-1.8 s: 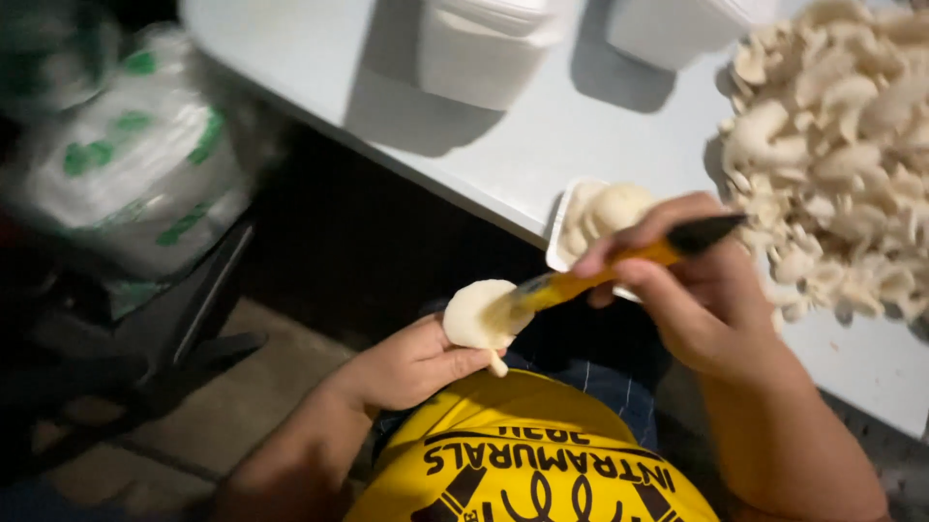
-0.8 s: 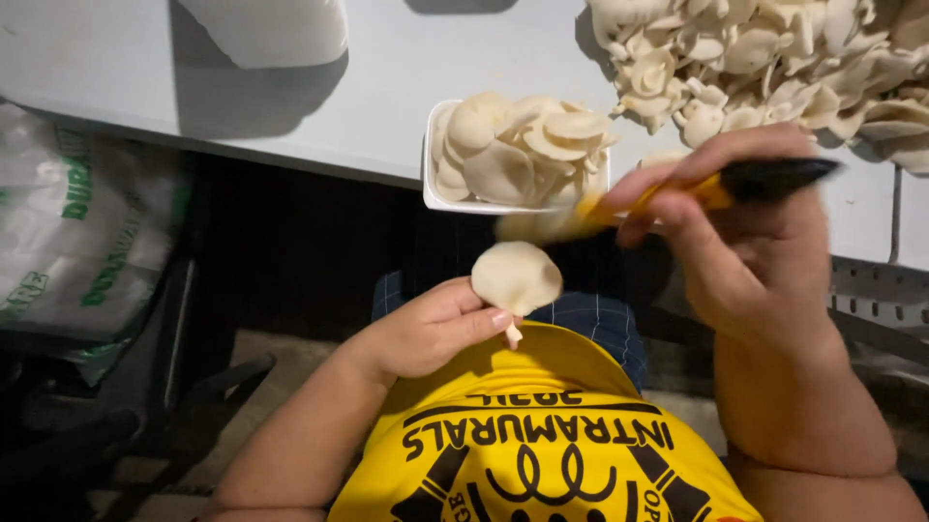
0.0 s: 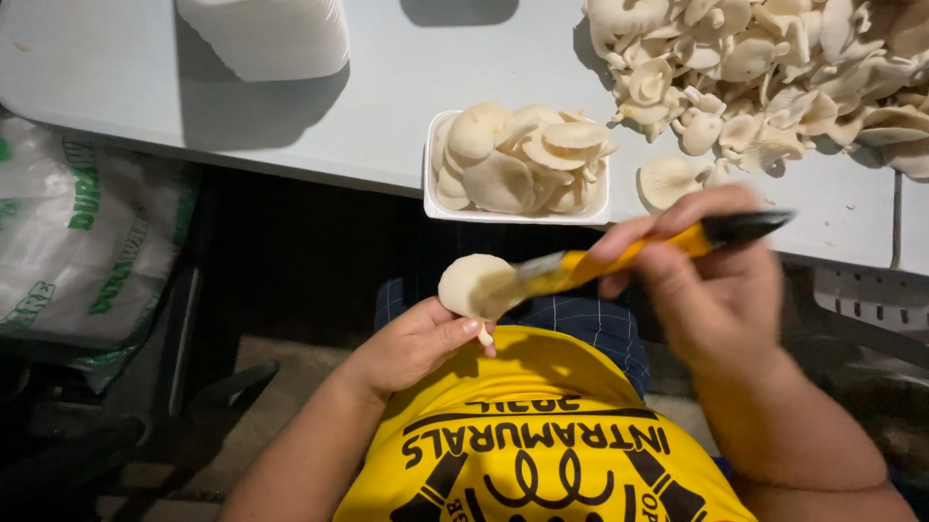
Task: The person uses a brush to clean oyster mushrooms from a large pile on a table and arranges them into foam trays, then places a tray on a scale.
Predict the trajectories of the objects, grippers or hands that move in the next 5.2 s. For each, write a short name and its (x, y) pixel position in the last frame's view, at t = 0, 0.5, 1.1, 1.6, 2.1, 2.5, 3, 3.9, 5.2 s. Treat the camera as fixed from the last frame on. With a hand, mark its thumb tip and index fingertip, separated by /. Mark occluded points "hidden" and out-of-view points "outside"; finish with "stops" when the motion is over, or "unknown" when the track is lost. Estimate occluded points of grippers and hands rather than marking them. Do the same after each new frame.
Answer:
single oyster mushroom: (479, 289) (448, 294) (428, 279) (455, 288) (451, 290) (455, 297) (446, 278) (453, 285) (441, 274)
yellow-handled brush: (639, 255) (579, 291) (523, 230) (527, 253) (551, 257) (538, 215) (535, 241) (575, 210) (552, 296)
foam tray filled with mushrooms: (517, 164) (517, 164) (523, 108) stops
left hand: (479, 325)/(496, 342) (446, 325)/(464, 335) (422, 308)/(439, 322) (455, 320)/(470, 337) (448, 320)/(462, 330) (447, 325)/(462, 348) (450, 304)/(466, 309) (456, 316)/(471, 324) (435, 301)/(453, 307)
right hand: (653, 252)/(664, 229) (579, 292)/(589, 273) (491, 203)/(493, 175) (503, 274)/(500, 246) (529, 275)/(532, 252) (522, 225)/(526, 201) (534, 265)/(525, 266) (629, 168)/(586, 184) (550, 319)/(534, 319)

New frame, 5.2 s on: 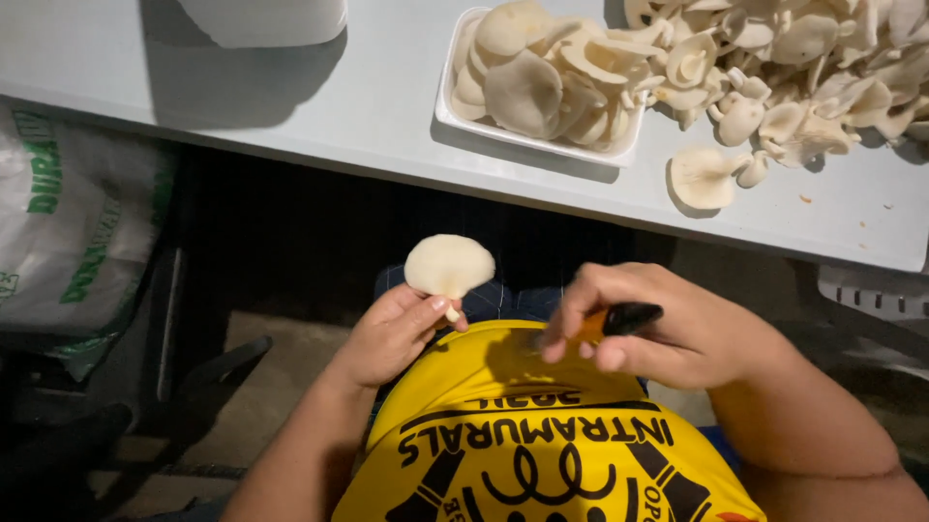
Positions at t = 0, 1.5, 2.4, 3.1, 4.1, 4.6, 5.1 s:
single oyster mushroom: (449, 268) (394, 267) (525, 35) (515, 43) stops
yellow-handled brush: (595, 326) (178, 37) stops
left hand: (444, 300)/(462, 306) (421, 294)/(421, 252) (408, 195)/(398, 202) (349, 201)/(342, 209) outside outside outside
right hand: (596, 357)/(569, 344) (412, 304)/(416, 278) (584, 50)/(565, 27) (665, 147)/(689, 96) (636, 127)/(636, 106) outside outside

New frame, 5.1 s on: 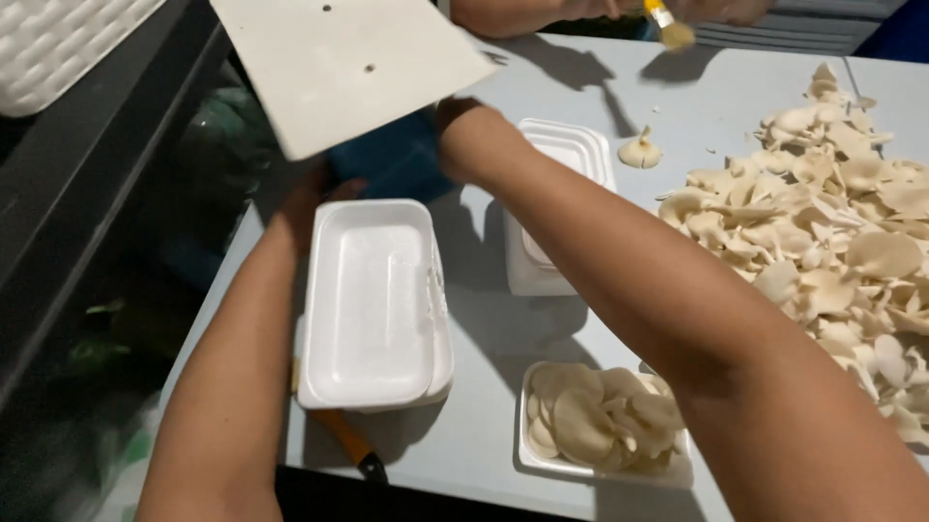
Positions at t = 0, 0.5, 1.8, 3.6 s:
blue kitchen scale with white platform: (377, 133) (359, 154) (379, 222) (379, 222)
tall stack of white foam trays: (373, 304) (373, 304) (364, 330) (438, 354)
left hand: (367, 180)/(352, 156) (279, 215)/(290, 190) (330, 380)/(315, 406) outside
right hand: (450, 156)/(448, 142) (459, 119)/(451, 98) unknown

